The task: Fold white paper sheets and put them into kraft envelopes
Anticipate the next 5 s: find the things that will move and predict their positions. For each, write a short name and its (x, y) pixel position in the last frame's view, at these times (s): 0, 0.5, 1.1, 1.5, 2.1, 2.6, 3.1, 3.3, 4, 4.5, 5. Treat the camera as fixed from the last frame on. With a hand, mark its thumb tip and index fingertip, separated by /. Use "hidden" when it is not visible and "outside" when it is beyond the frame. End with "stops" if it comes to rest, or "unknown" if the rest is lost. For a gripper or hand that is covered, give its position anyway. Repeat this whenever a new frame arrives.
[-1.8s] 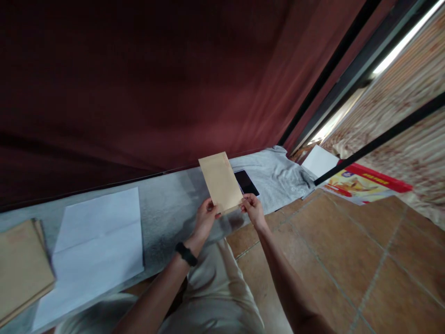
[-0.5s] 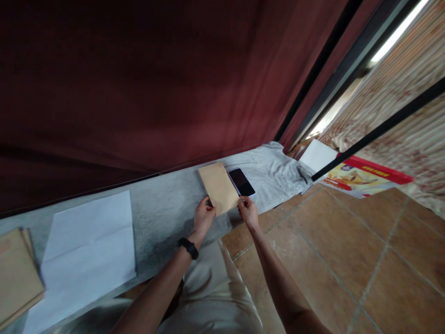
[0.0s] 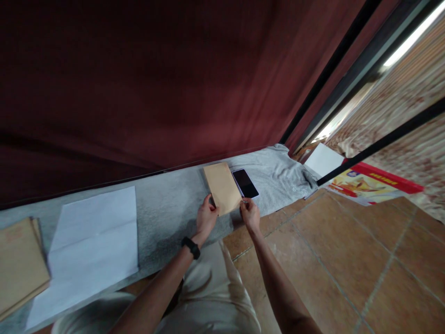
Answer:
white paper sheet: (93, 247) (93, 247) (87, 247) (95, 249) (148, 233) (168, 218) (168, 219) (167, 218) (171, 217) (174, 218) (170, 217)
left hand: (218, 208)/(212, 195) (215, 215)/(212, 202) (145, 266)/(122, 256) (130, 281)/(137, 261) (169, 270)/(168, 251) (153, 251)/(151, 238) (164, 241)/(163, 226) (173, 230)/(176, 213) (164, 220)/(159, 207) (168, 201)/(168, 189) (171, 226)/(168, 211)
right hand: (242, 202)/(241, 200) (247, 202)/(247, 199) (186, 237)/(184, 231) (157, 238)/(156, 240) (177, 228)/(181, 228) (194, 215)/(195, 210) (194, 222)/(193, 205) (181, 226)/(177, 211) (185, 215)/(186, 202) (174, 198)/(174, 188) (182, 208)/(182, 195)

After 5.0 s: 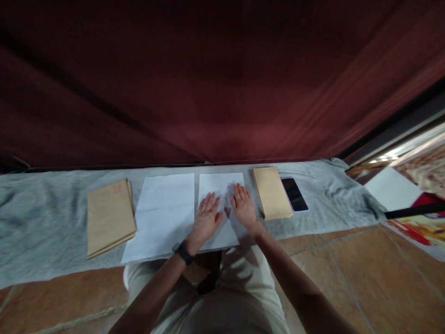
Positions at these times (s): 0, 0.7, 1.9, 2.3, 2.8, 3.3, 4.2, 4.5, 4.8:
white paper sheet: (222, 206) (223, 210) (223, 203) (223, 200) (223, 197) stops
left hand: (222, 215)/(220, 200) (213, 247)/(222, 239) (201, 212)/(199, 215) (201, 206)/(200, 207) (202, 198)/(200, 199) (201, 193)/(200, 194) stops
right hand: (232, 200)/(233, 188) (245, 253)/(239, 233) (246, 207)/(247, 209) (245, 201)/(247, 202) (244, 194)/(247, 194) (243, 189)/(247, 189) (244, 189)/(246, 184) (241, 194)/(238, 186) (233, 198)/(232, 189)

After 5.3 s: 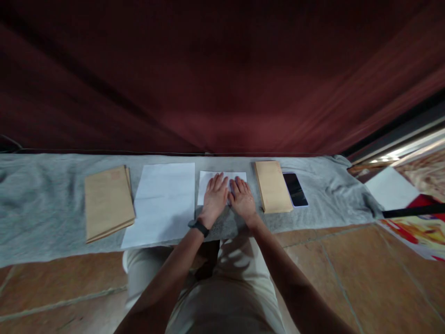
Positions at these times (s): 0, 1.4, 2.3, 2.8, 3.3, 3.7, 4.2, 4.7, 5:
left hand: (224, 189)/(224, 179) (217, 191)/(214, 179) (226, 194)/(225, 182) (221, 198)/(224, 184) (220, 193)/(218, 181) (216, 189)/(212, 177) (220, 187)/(217, 176) (220, 197)/(219, 185) (219, 199)/(219, 186)
right hand: (230, 193)/(232, 181) (230, 189)/(232, 179) (234, 190)/(235, 179) (221, 189)/(219, 180) (229, 191)/(229, 181) (234, 194)/(235, 183) (234, 194)/(236, 182) (235, 193)/(236, 182) (223, 194)/(220, 185)

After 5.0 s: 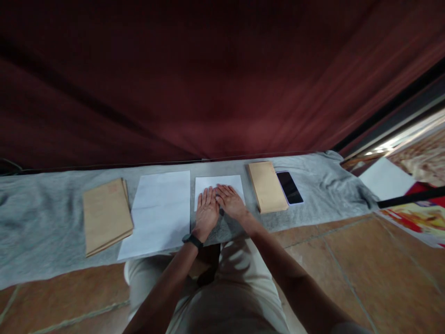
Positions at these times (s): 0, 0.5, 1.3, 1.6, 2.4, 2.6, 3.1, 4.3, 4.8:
white paper sheet: (220, 190) (219, 190) (220, 192) (219, 191) (211, 188) (217, 200) stops
left hand: (216, 203)/(215, 190) (219, 201)/(218, 189) (206, 194)/(203, 184) (205, 196)/(200, 187) (192, 186)/(188, 177) (186, 191)/(181, 187) (210, 212)/(198, 199) (217, 212)/(216, 200) (226, 204)/(223, 192)
right hand: (219, 197)/(216, 190) (222, 193)/(221, 183) (231, 204)/(230, 193) (231, 205)/(230, 193) (231, 199)/(224, 190) (235, 194)/(226, 195) unknown

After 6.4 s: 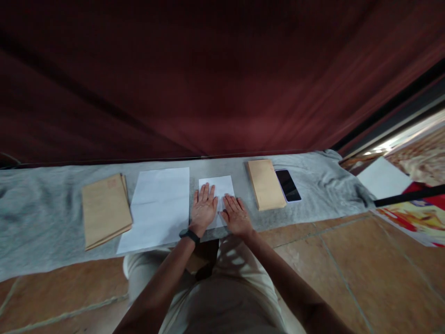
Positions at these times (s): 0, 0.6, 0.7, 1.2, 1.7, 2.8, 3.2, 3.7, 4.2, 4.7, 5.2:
left hand: (216, 199)/(214, 187) (224, 193)/(221, 182) (221, 192)/(218, 181) (220, 222)/(220, 208) (211, 229)/(214, 215) (207, 231)/(215, 218) (207, 232)/(216, 218) (218, 218)/(217, 206) (226, 199)/(224, 187) (218, 205)/(215, 191) (222, 212)/(221, 198)
right hand: (222, 213)/(222, 200) (223, 212)/(223, 199) (223, 212)/(223, 199) (223, 212)/(223, 199) (235, 226)/(232, 212) (219, 200)/(214, 191) (221, 190)/(220, 179) (226, 216)/(224, 203) (226, 218)/(225, 205) (226, 219)/(225, 205) (226, 207)/(224, 196)

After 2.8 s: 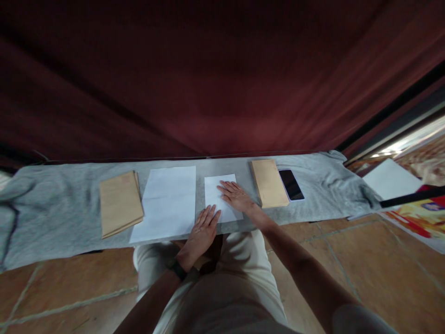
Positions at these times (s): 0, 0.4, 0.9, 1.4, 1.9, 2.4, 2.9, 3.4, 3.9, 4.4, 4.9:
left hand: (212, 226)/(220, 213) (212, 227)/(220, 213) (222, 213)/(222, 202) (230, 196)/(229, 185) (222, 201)/(220, 189) (226, 208)/(225, 195) (226, 208)/(225, 196) (227, 208)/(226, 195) (224, 213)/(221, 200) (223, 221)/(218, 206) (217, 225)/(221, 213)
right hand: (223, 197)/(219, 188) (226, 187)/(224, 178) (230, 212)/(229, 200) (230, 214)/(229, 202) (230, 215)/(229, 202) (230, 203)/(228, 193) (230, 188)/(231, 177) (231, 207)/(230, 196) (236, 214)/(234, 202) (236, 214)/(234, 201) (238, 219)/(235, 206)

